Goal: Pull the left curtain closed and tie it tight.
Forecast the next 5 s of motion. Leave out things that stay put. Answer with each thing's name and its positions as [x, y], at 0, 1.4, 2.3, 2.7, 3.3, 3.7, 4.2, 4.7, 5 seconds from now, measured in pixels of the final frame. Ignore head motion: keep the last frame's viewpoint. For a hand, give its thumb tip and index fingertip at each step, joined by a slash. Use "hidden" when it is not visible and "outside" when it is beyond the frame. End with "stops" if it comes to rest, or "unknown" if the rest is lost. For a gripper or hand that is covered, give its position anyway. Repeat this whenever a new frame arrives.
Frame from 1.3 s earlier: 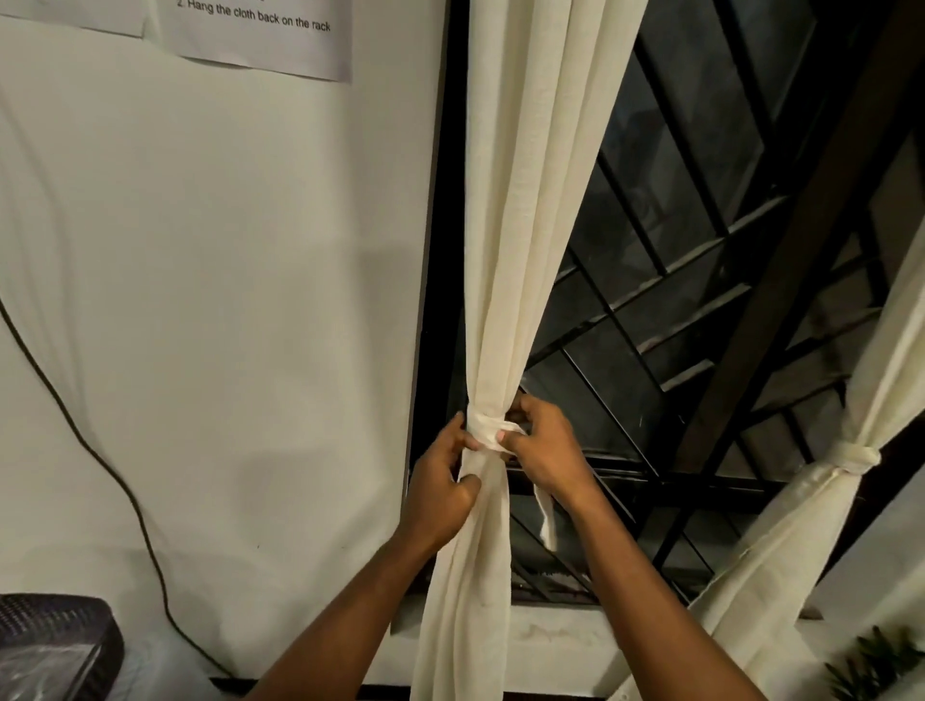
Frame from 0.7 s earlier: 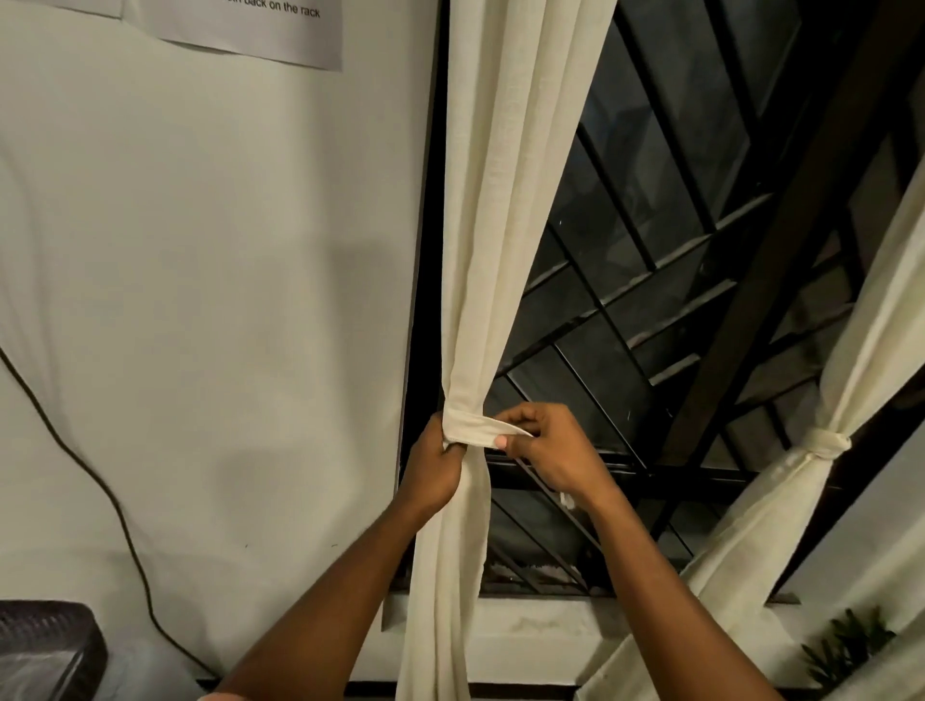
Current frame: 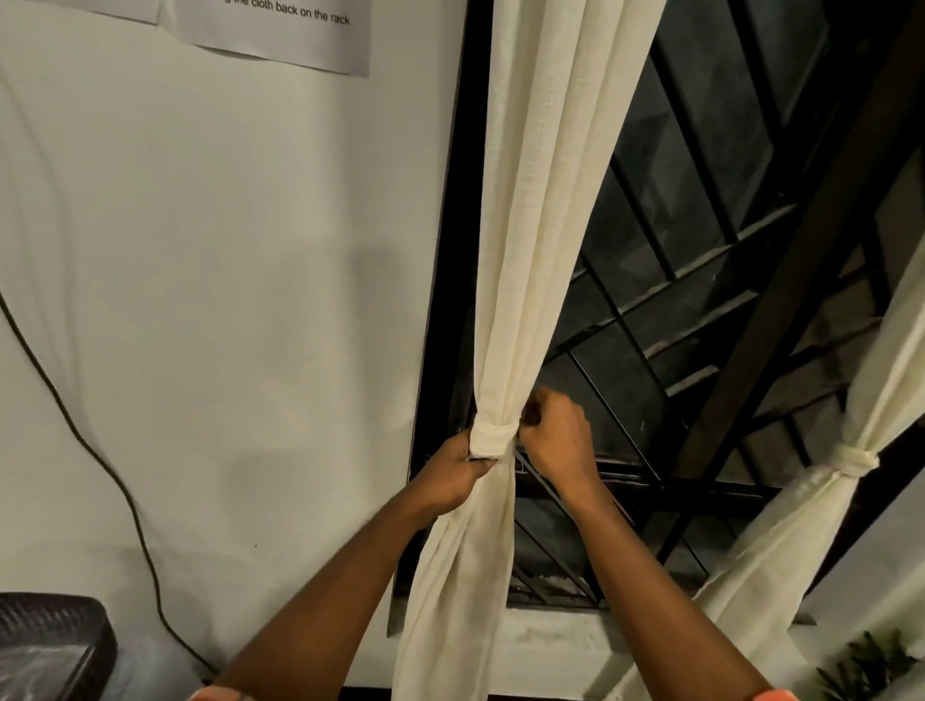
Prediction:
cream curtain: [500, 383] [510, 377] [525, 389] [532, 395] [501, 470] [476, 465] [467, 488] [477, 539] [480, 570]
cream fabric curtain tie: [493, 437] [501, 422] [516, 440] [524, 439] [503, 431] [499, 419] stops
left hand: [498, 451]/[498, 422] [496, 403]/[490, 397] [511, 449]/[505, 437] [506, 460]/[520, 446] [492, 492]/[479, 460] [477, 532]/[463, 498] [462, 529]/[445, 504] [463, 569]/[458, 547] [431, 593]/[432, 584]
right hand: [522, 420]/[517, 407] [499, 433]/[512, 428] [508, 441]/[511, 436] [519, 443]/[531, 441] [510, 443]/[515, 416] [472, 435]/[493, 390] [472, 508]/[491, 486] [467, 563]/[462, 563] [516, 566]/[518, 568]

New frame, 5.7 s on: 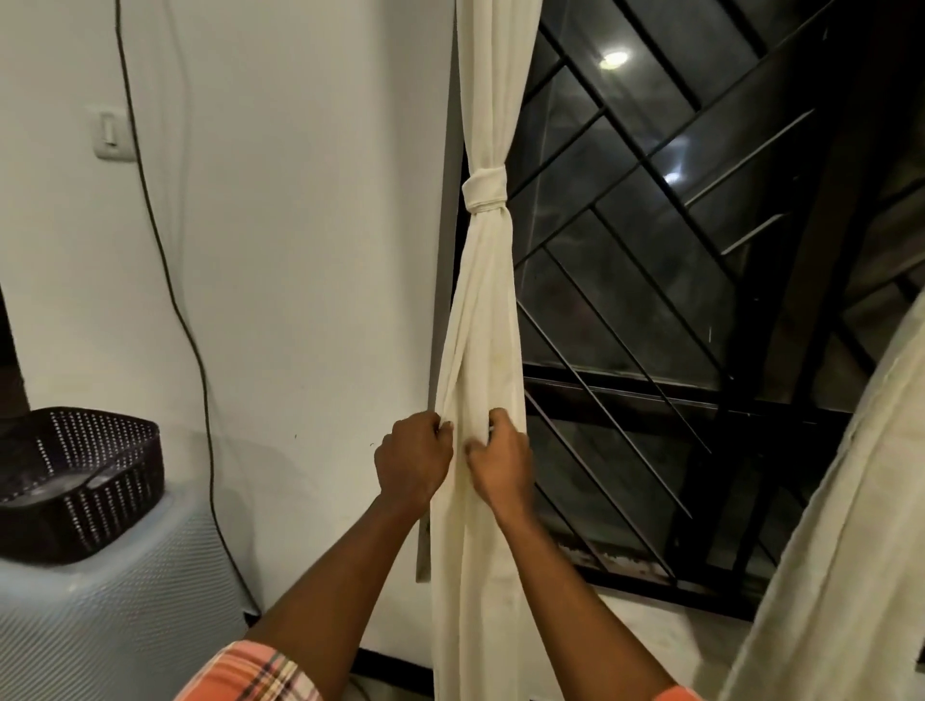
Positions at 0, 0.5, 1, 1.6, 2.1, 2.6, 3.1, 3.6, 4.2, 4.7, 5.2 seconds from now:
cream curtain: [480, 376] [480, 384] [478, 390] [470, 398] [472, 394] [512, 391] [497, 391] [484, 396] [463, 399] [460, 392] [467, 444]
left hand: [443, 418]/[438, 443] [497, 458]/[495, 444] [462, 449]/[444, 426] [475, 500]/[464, 476] [478, 518]/[481, 487] [450, 437]/[443, 432] [489, 487]/[474, 462] [449, 509]/[442, 491] [486, 570]/[445, 502] [466, 526]/[453, 526] [476, 533]/[465, 540]
right hand: [472, 433]/[479, 426] [500, 421]/[498, 454] [490, 448]/[494, 438] [476, 458]/[480, 472] [482, 436]/[490, 427] [544, 448]/[544, 446] [493, 475]/[507, 457] [498, 485]/[509, 470] [454, 493]/[466, 486] [454, 407]/[468, 374] [447, 387]/[460, 374]

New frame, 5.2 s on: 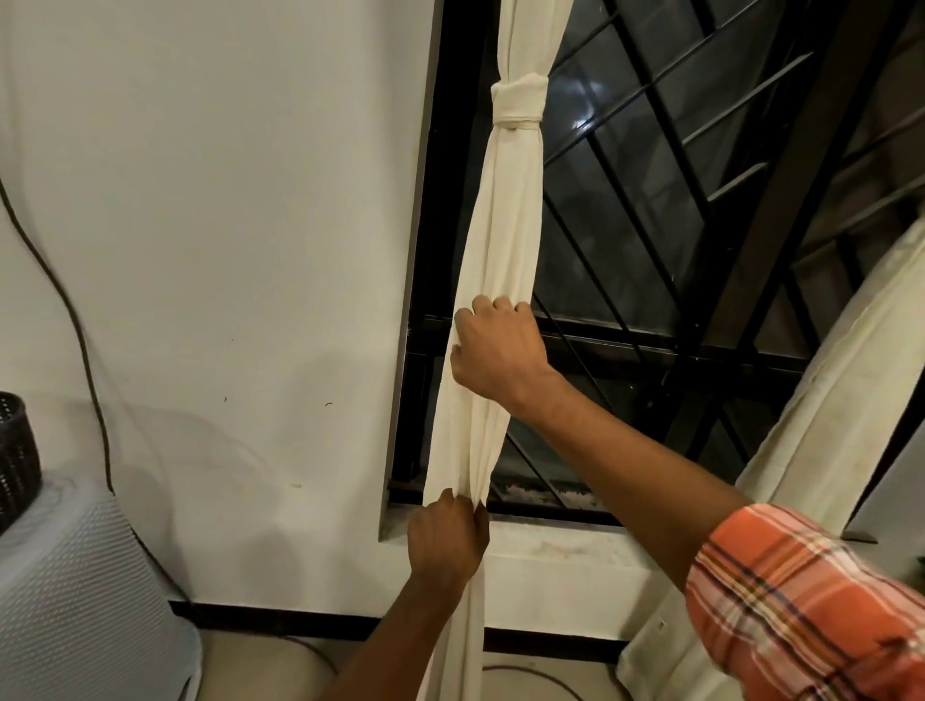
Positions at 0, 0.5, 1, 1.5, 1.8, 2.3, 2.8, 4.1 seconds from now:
cream curtain: [474, 405] [477, 373] [480, 361] [477, 364] [478, 378] [474, 381] [470, 380] [439, 422]
left hand: [484, 498]/[466, 505] [491, 504]/[475, 520] [482, 510]/[472, 525] [490, 515]/[475, 521] [493, 573]/[490, 545] [503, 570]/[489, 516] [499, 553]/[482, 512] [425, 682]/[425, 672]
right hand: [457, 342]/[468, 326] [442, 303]/[447, 285] [457, 449]/[462, 454] [476, 443]/[470, 444] [487, 458]/[471, 444] [466, 455]/[458, 441] [458, 458]/[451, 449] [422, 507]/[407, 495]

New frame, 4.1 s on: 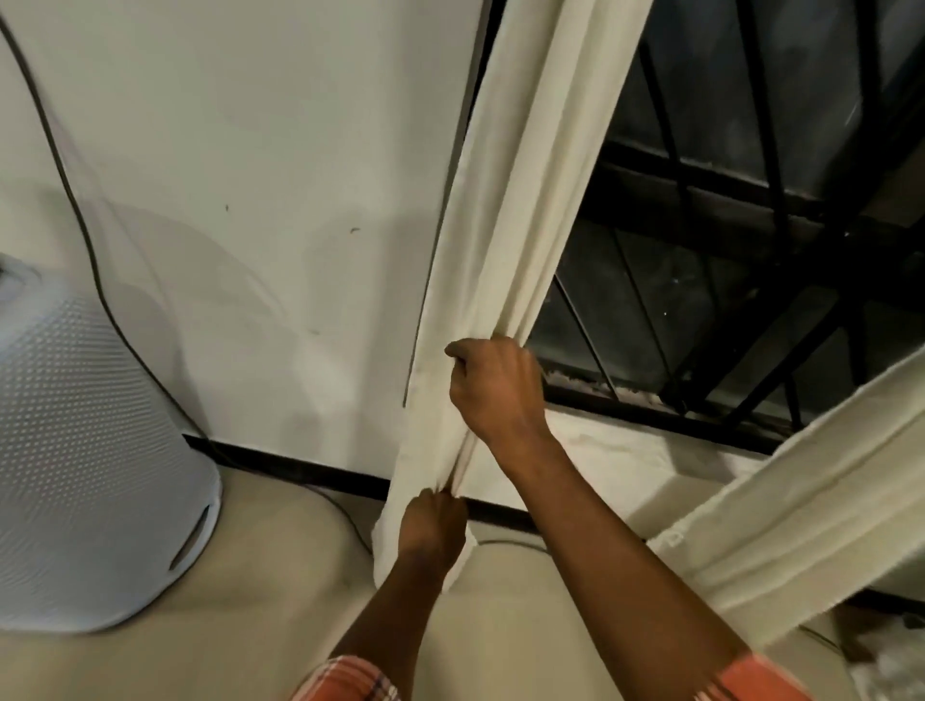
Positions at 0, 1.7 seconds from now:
cream curtain: [499, 260] [465, 442]
left hand: [448, 551]/[449, 542] [410, 645]/[404, 642]
right hand: [469, 358]/[450, 343] [412, 603]/[406, 582]

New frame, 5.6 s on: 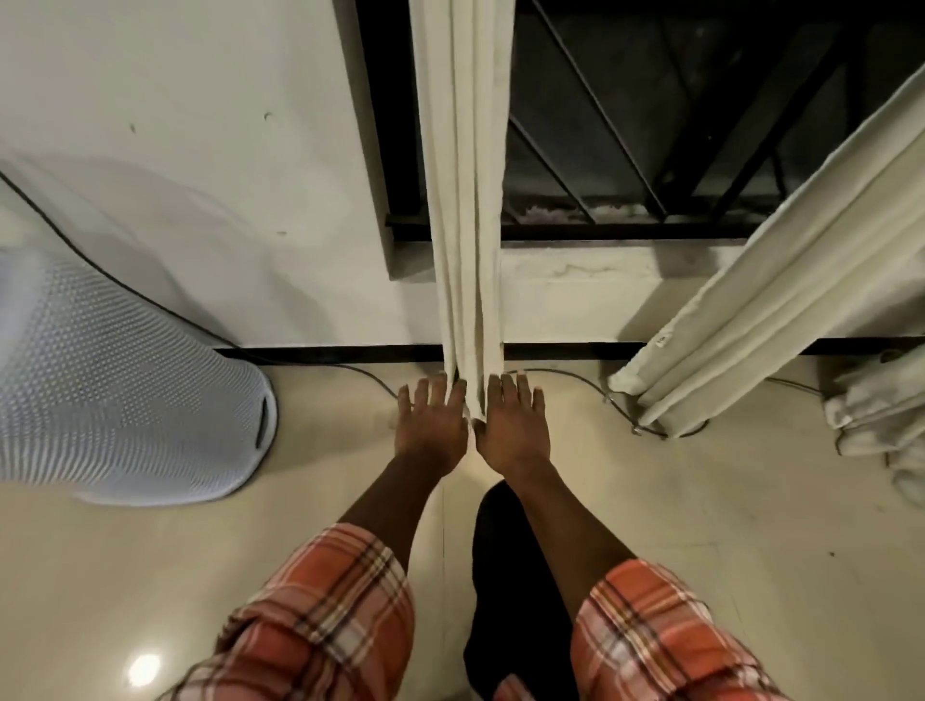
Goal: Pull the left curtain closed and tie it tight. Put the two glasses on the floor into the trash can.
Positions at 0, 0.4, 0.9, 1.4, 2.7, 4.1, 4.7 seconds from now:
left hand: [465, 415]/[459, 376] [520, 335]/[505, 283] [648, 174]/[605, 87] outside outside outside outside
right hand: [476, 455]/[494, 424] [536, 374]/[552, 332] unknown

